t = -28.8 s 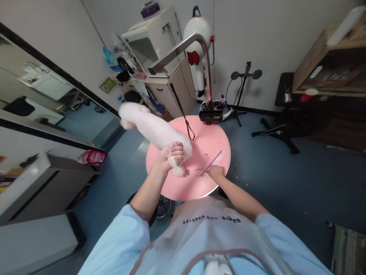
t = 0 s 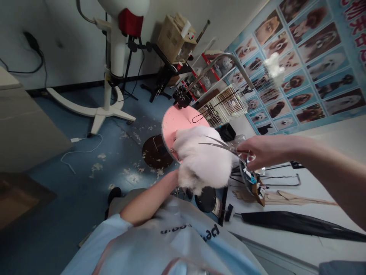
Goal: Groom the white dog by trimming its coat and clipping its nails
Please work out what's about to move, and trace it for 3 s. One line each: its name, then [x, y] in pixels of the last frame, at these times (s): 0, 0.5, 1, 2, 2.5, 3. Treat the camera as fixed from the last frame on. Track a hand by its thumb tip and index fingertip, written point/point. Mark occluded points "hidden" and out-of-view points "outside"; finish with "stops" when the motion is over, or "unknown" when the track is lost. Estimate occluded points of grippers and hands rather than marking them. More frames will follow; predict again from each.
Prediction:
white fluffy dog: hidden [212, 158] [210, 156] [220, 152] [219, 149] [219, 146]
steel grooming scissors: [229, 148] [238, 162] [241, 165] [207, 205] [222, 205] [230, 204]
right hand: [251, 162]/[250, 160] [269, 180]/[263, 181] [271, 178]/[264, 180] [210, 233]/[205, 227] [233, 229]/[218, 211] [254, 239]/[232, 216]

